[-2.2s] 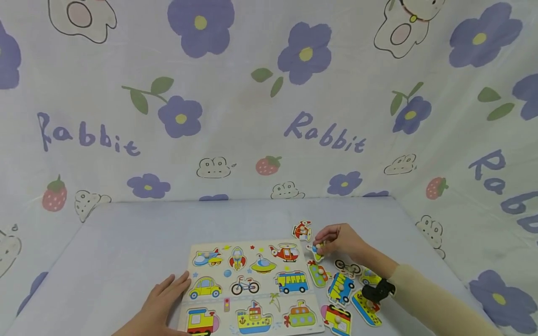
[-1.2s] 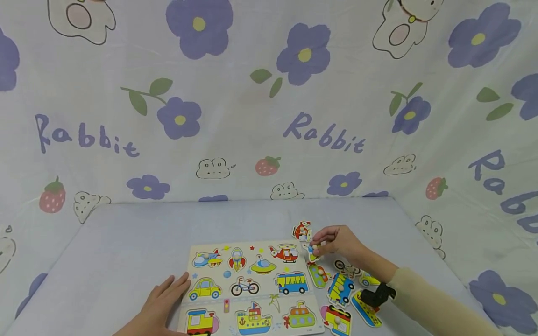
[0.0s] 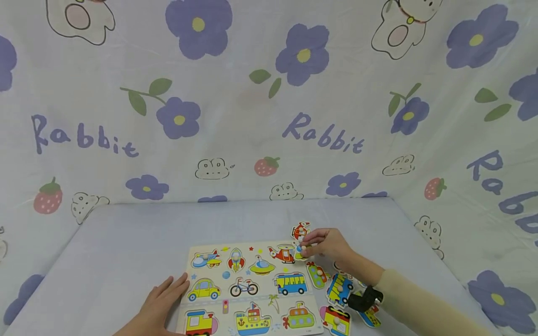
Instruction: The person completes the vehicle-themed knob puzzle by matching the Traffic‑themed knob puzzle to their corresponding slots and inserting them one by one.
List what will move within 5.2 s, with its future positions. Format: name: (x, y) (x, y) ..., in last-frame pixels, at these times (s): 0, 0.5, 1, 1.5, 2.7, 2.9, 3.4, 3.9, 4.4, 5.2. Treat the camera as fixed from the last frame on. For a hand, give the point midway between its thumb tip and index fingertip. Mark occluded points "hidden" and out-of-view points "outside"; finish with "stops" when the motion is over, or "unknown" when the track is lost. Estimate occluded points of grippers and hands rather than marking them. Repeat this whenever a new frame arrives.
blue and yellow flying saucer puzzle piece: (300, 251) (286, 257) (265, 262) (261, 266) stops
right hand: (303, 239) (293, 243) (275, 247) (269, 252) (267, 254) (267, 254) (267, 254) (268, 253) (281, 232) (308, 219)

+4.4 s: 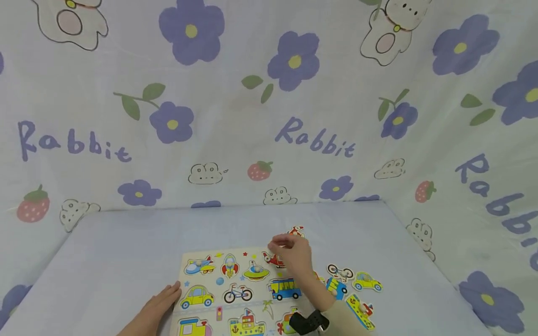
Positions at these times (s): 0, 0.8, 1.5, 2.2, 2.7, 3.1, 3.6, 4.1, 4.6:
right hand: (275, 236) (302, 223) (297, 226) (296, 225) (296, 225) (297, 223) stops

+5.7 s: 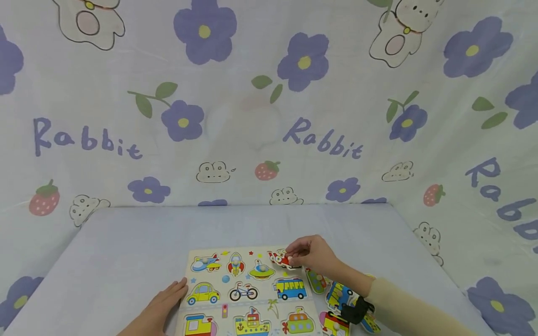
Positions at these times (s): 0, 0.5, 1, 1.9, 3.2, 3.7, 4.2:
right hand: (291, 249) (286, 249) (285, 248) (285, 248) (285, 247) (285, 246) (310, 234)

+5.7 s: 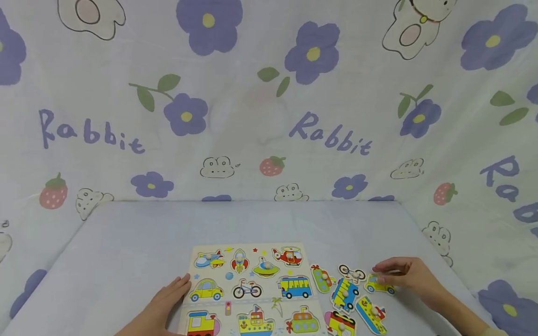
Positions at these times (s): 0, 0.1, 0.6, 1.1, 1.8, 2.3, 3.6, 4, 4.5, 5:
yellow car puzzle piece: (380, 284) (380, 284) (379, 284) (379, 284) (378, 284) (377, 284) (297, 283) (256, 285) (222, 287) (208, 290)
right hand: (370, 262) (370, 264) (372, 268) (371, 268) (371, 269) (371, 268) (305, 262) (264, 268) (234, 268) (222, 273)

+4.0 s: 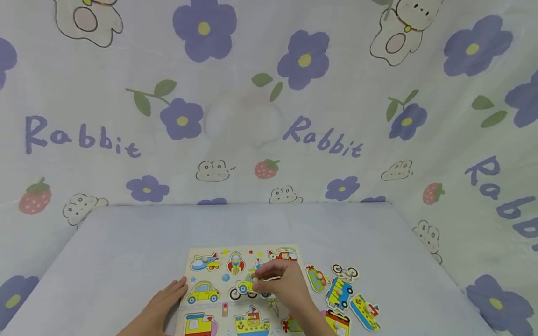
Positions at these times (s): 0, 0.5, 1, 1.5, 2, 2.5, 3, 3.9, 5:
yellow car puzzle piece: (252, 283) (219, 286) (205, 291) stops
right hand: (260, 269) (231, 269) (218, 274) stops

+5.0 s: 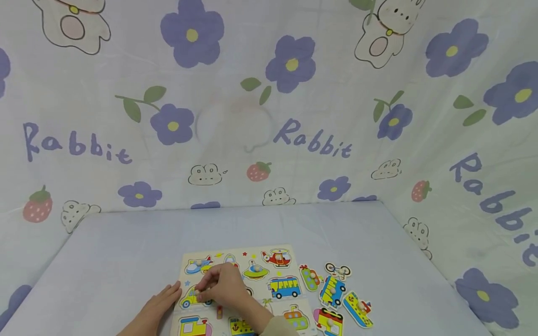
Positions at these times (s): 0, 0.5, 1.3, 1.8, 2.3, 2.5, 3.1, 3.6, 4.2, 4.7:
bicycle puzzle piece: (337, 270) (337, 270) (337, 270) (337, 269) (337, 270) (336, 270) (338, 267) (339, 265) (333, 259) (314, 259)
right hand: (209, 281) (232, 272) (337, 256) (337, 261) (337, 262) (338, 261) (338, 259) (337, 257) (332, 252) (313, 250)

